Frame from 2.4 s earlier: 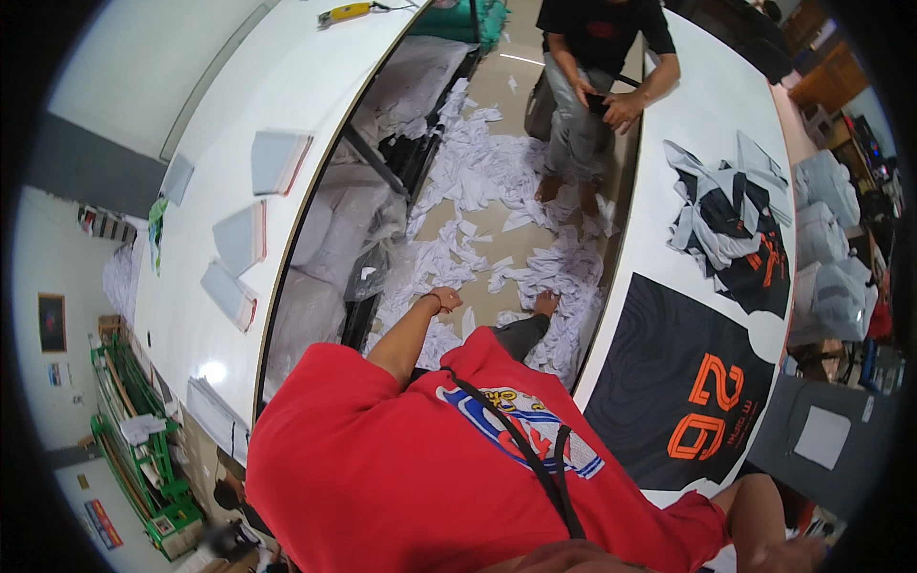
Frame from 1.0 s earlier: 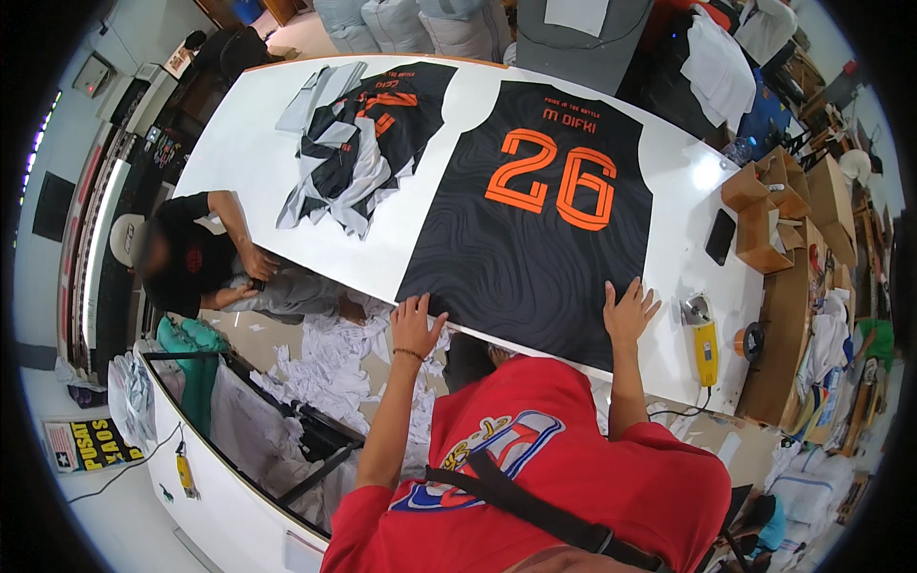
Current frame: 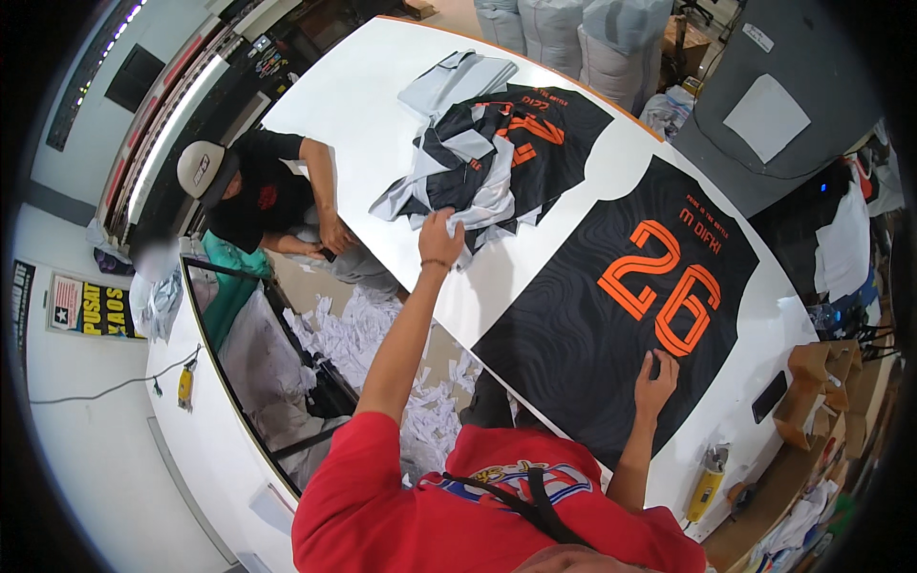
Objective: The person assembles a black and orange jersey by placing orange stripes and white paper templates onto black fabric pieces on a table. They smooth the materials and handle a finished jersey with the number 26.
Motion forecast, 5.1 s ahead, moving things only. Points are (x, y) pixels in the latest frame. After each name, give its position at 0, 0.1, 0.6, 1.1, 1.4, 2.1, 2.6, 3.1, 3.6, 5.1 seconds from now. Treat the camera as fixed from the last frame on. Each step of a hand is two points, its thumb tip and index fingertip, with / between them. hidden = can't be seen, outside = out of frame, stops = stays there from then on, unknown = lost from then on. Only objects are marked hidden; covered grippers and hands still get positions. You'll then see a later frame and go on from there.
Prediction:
black jersey panel with orange number 24: (451, 183) (455, 171) (435, 168) (437, 244) (454, 451) (616, 304) (760, 375) (640, 329) (616, 353) (502, 205)
left hand: (462, 225)/(455, 213) (462, 198)/(456, 186) (393, 121)/(391, 124) (453, 344)/(497, 328) (348, 448)/(351, 445) (561, 21)/(558, 19) (423, 71)/(450, 74) (491, 267)/(497, 264) (503, 371)/(499, 384) (349, 94)/(418, 55)
right hand: (652, 356)/(660, 352) (646, 352)/(652, 350) (603, 305)/(607, 304) (462, 383)/(473, 317) (520, 395)/(512, 387) (802, 308)/(803, 301) (816, 523)/(821, 501) (568, 445)/(576, 431) (512, 454)/(518, 436) (496, 356)/(509, 343)

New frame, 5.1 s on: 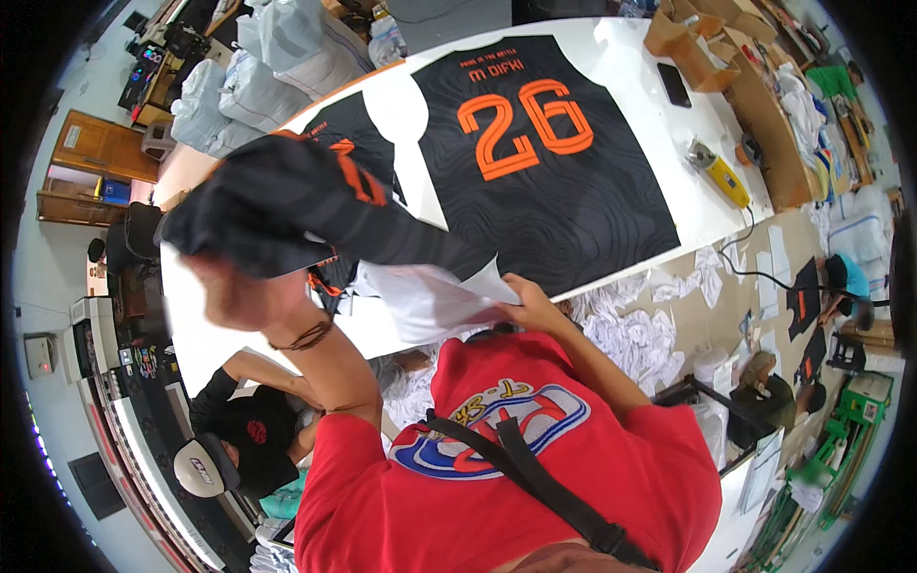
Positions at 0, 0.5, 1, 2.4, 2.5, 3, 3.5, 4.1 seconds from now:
black jersey panel with orange number 24: (351, 215) (422, 267) (398, 292) (302, 321) stops
black jersey panel with orange ADHA lettering: (330, 279) (330, 279) (324, 253) (356, 198) (396, 204) (396, 213) (349, 224) (394, 198)
left hand: (188, 284)/(192, 208) (506, 330)/(505, 312) (307, 257)/(296, 262) (267, 156)/(273, 155) (319, 195)/(332, 204) (423, 257)/(424, 250) (383, 235)/(367, 217) (380, 224)/(384, 218)
right hand: (497, 306)/(492, 289) (486, 265)/(480, 231) (441, 251)/(432, 232) (445, 223)/(431, 219) (457, 229)/(444, 222) (456, 206)/(444, 193) (393, 244)/(373, 218) (468, 130)/(457, 103)

